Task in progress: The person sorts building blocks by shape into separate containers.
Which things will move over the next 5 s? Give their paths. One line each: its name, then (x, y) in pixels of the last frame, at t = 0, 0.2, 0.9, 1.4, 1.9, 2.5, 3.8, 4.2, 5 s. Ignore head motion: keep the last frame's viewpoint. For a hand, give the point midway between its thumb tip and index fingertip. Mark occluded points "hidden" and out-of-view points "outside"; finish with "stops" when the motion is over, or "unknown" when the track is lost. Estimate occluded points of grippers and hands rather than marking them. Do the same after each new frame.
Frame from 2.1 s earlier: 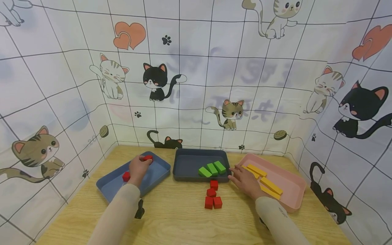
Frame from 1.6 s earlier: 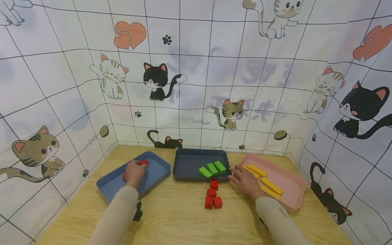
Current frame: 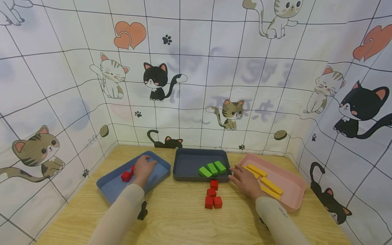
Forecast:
left hand: (155, 160) (159, 158) (174, 158) (186, 160) (195, 166) (201, 176) (211, 201) stops

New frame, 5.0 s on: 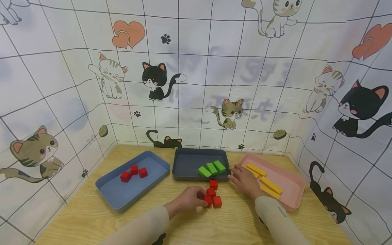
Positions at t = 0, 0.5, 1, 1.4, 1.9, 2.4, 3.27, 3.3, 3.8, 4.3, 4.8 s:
red cube block: (208, 201) (205, 197) (202, 191) (199, 185) (194, 176) (184, 166) (165, 156) (164, 156) (156, 155) (150, 160) (152, 165)
left hand: (209, 202) (207, 198) (204, 191) (201, 185) (195, 177) (186, 167) (167, 156) (167, 156) (157, 156) (151, 160) (152, 164)

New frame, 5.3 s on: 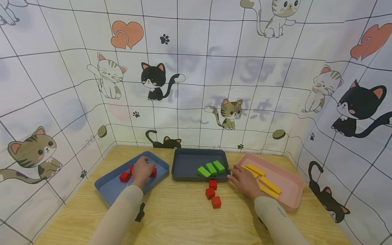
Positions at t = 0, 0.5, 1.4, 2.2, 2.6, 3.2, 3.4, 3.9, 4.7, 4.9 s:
left hand: (153, 162) (163, 158) (181, 163) (197, 172) (203, 179) (209, 186) (210, 189) (212, 193) stops

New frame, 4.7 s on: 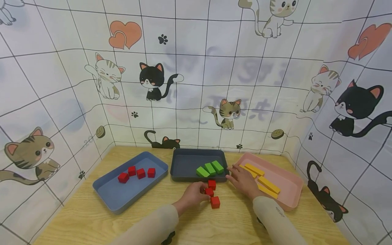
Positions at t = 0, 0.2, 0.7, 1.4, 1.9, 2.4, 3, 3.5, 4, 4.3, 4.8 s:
red cube block: (209, 193) (209, 193) (207, 191) (201, 182) (195, 175) (189, 168) (181, 165) (173, 162) (162, 160) (155, 160) (140, 163)
left hand: (211, 195) (211, 195) (208, 192) (203, 182) (197, 176) (190, 169) (182, 166) (175, 162) (164, 161) (156, 160) (141, 163)

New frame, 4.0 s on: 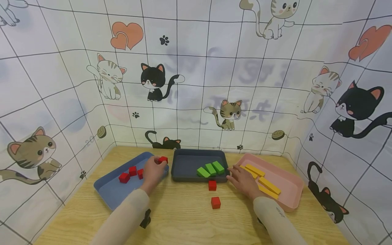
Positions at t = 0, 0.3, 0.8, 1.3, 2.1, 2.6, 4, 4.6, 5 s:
red cube block: (163, 161) (156, 160) (141, 163) (131, 167) (132, 170) hidden (133, 179) stops
left hand: (165, 161) (157, 160) (142, 163) (133, 168) (133, 170) (146, 163) (183, 166) (199, 174) (210, 183)

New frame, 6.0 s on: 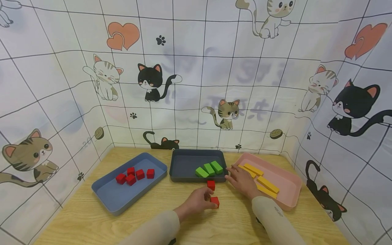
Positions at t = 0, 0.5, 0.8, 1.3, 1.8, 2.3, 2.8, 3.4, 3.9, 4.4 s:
red cube block: (215, 203) (215, 202) (214, 201) (210, 193) (203, 182) (193, 174) (186, 170) (176, 165) (165, 161) (156, 162)
left hand: (218, 201) (216, 204) (216, 203) (212, 194) (206, 183) (196, 175) (188, 171) (178, 166) (168, 162) (159, 163)

